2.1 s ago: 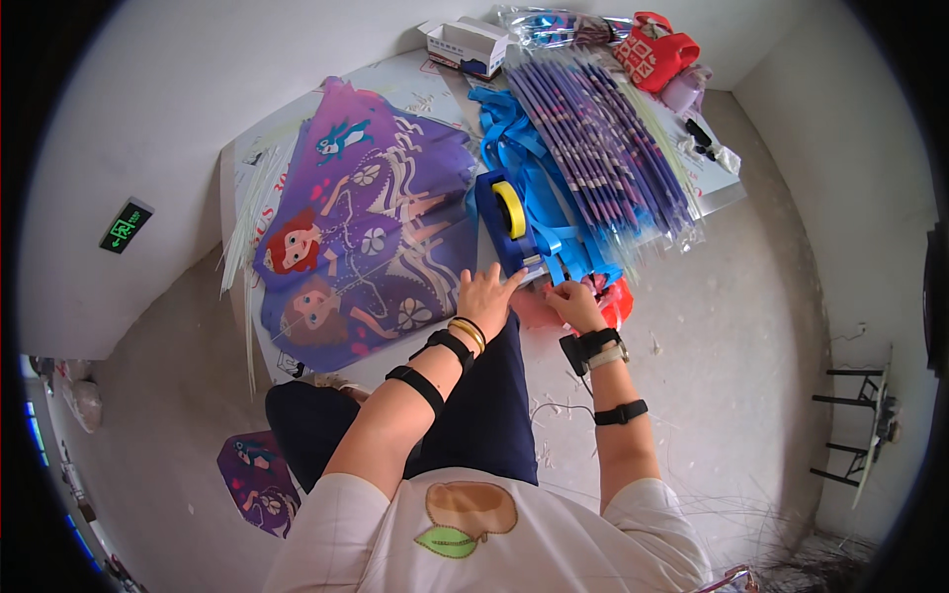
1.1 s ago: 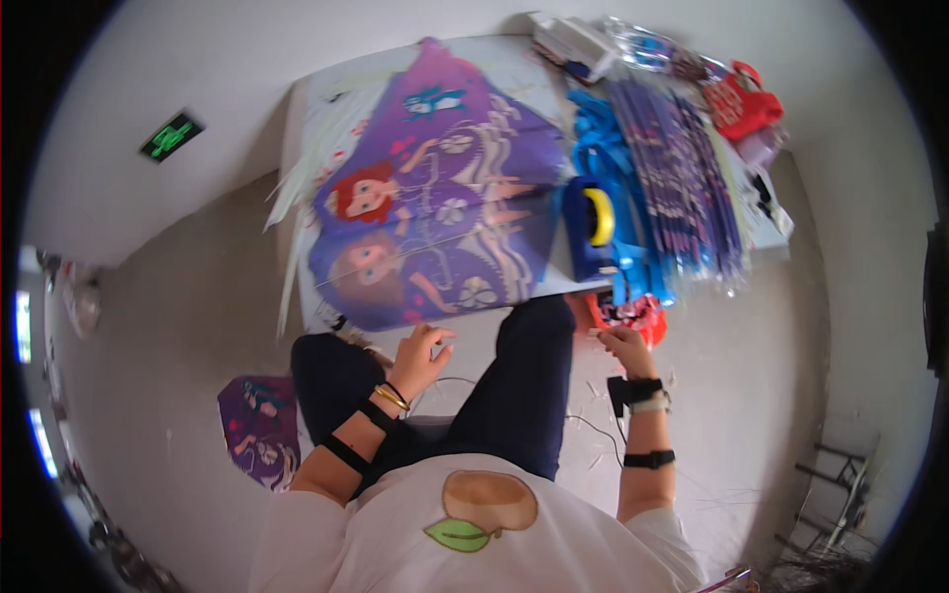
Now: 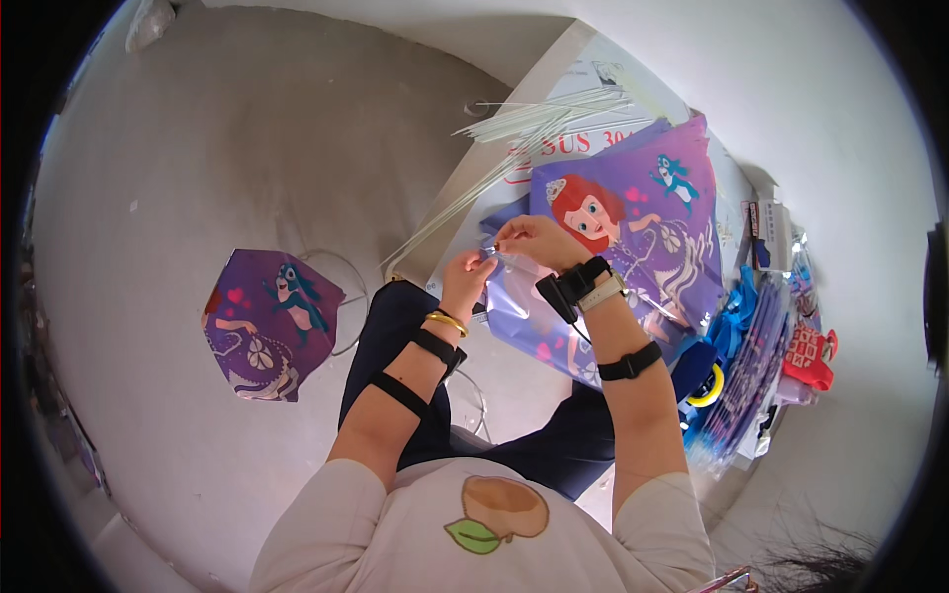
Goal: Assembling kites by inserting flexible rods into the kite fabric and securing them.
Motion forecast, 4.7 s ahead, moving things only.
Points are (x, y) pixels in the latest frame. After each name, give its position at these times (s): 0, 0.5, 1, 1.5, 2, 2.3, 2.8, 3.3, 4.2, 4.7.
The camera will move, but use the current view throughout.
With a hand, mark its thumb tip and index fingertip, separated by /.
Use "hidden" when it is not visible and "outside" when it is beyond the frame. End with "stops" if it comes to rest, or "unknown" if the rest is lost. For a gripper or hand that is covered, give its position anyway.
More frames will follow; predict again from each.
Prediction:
purple princess kite fabric: (552, 319) (554, 320) (554, 316) (556, 315) (555, 316) (556, 315) (556, 315) (553, 315) (585, 313) (605, 306)
thin white kite rod: (571, 304) (577, 305) (577, 301) (576, 301) (574, 301) (574, 301) (573, 301) (572, 301) (588, 298) (617, 295)
left hand: (495, 261)/(493, 258) (502, 259)/(503, 256) (496, 259)/(484, 223) (487, 266)/(476, 219) (488, 266)/(473, 222) (489, 266)/(474, 223) (494, 252)/(474, 222) (490, 245)/(474, 223) (466, 228)/(470, 226) (470, 232)/(463, 218)
right hand: (501, 249)/(499, 245) (504, 246)/(504, 242) (503, 241)/(500, 239) (503, 247)/(505, 244) (500, 248)/(502, 245) (500, 247)/(503, 245) (499, 247)/(501, 245) (502, 240)/(506, 239) (494, 266)/(512, 233) (535, 235)/(536, 222)

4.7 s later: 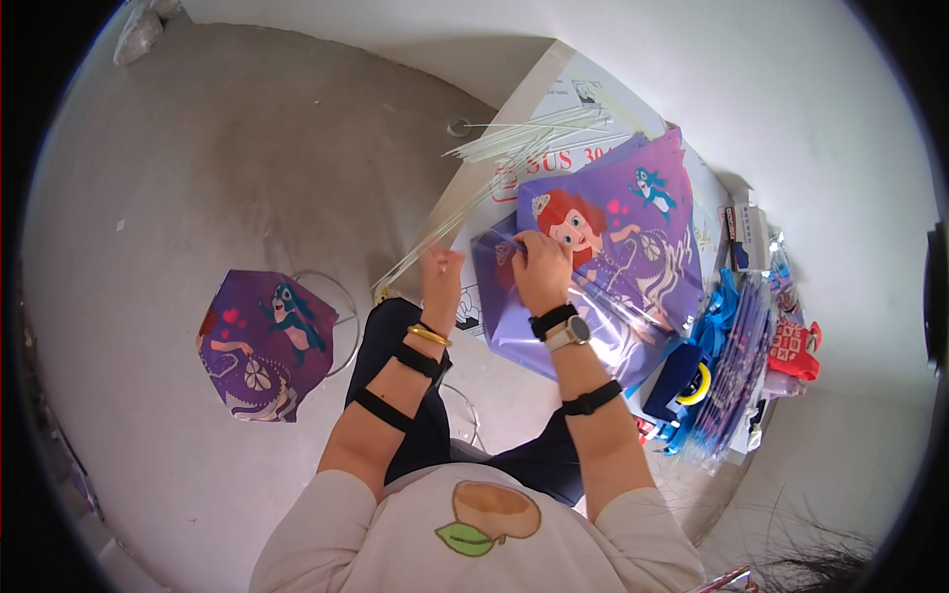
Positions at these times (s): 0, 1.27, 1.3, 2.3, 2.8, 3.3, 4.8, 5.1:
purple princess kite fabric: (590, 314) (575, 294) (575, 294) (576, 292) (578, 292) (577, 311) (601, 292) (607, 277)
left hand: (460, 250)/(452, 237) (516, 188)/(518, 193) (516, 188)/(518, 194) (511, 193)/(514, 200) (510, 189)/(517, 192) (510, 220)/(508, 217) (580, 199)/(584, 208) (539, 257)/(541, 247)
right hand: (521, 250)/(523, 238) (535, 206)/(531, 212) (535, 206)/(531, 212) (536, 205)/(533, 211) (538, 203)/(535, 209) (561, 316)/(563, 306) (719, 306)/(696, 279) (642, 284)/(648, 272)

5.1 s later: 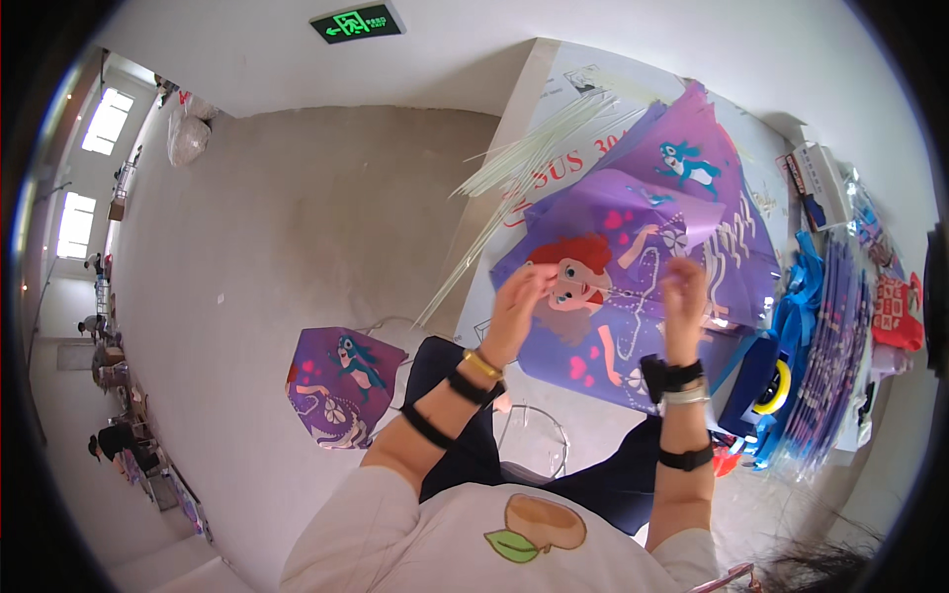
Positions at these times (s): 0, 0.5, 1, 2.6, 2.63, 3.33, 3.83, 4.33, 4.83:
purple princess kite fabric: (630, 282) (620, 288) (628, 292) (628, 303) stops
left hand: (538, 278)/(548, 265) (479, 275)/(482, 268) (486, 249)/(500, 266) (488, 262)/(495, 275) (488, 262)/(495, 275) (492, 261)/(494, 276) (511, 270)/(507, 274) (513, 269)/(512, 265) (466, 253)/(479, 256)
right hand: (673, 281)/(678, 265) (531, 280)/(527, 264) (531, 280)/(524, 269) unknown

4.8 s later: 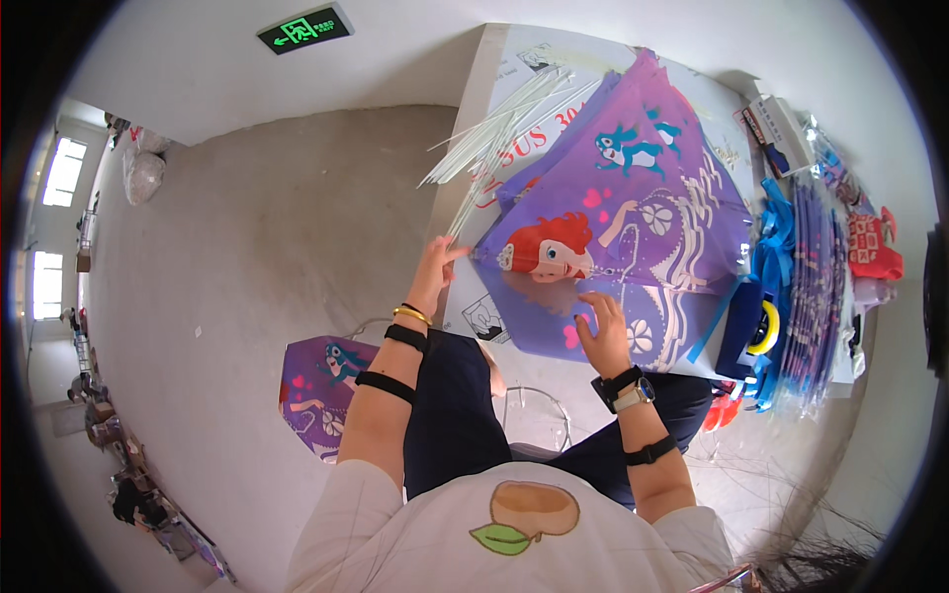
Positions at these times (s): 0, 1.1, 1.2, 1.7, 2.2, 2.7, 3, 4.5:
left hand: (442, 239)/(455, 240) (497, 259)/(487, 251) (499, 260)/(494, 255) (503, 265)/(502, 259) (507, 264)/(508, 259) (483, 246)/(493, 266) (483, 247)/(498, 268) (515, 266)/(515, 281)
right hand: (581, 318)/(583, 299) (516, 260)/(513, 254) (510, 253)/(507, 246) (507, 252)/(506, 245) (518, 243)/(518, 239) (512, 252)/(515, 249) (516, 251)/(524, 250) (524, 279)/(529, 274)

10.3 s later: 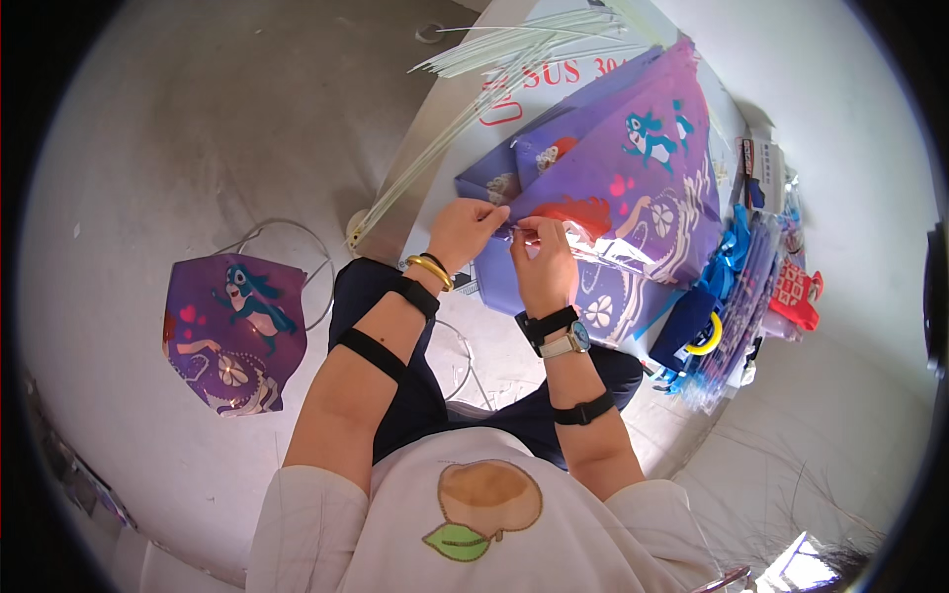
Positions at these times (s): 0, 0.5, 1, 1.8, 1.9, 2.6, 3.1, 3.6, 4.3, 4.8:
right hand: (520, 235)/(526, 228) (515, 236)/(521, 228) (515, 232)/(521, 227) (518, 235)/(526, 229) (518, 235)/(526, 229) (508, 238)/(516, 235) (516, 234)/(523, 231) (507, 240)/(514, 238) (508, 239)/(515, 236) (481, 252)/(490, 251)

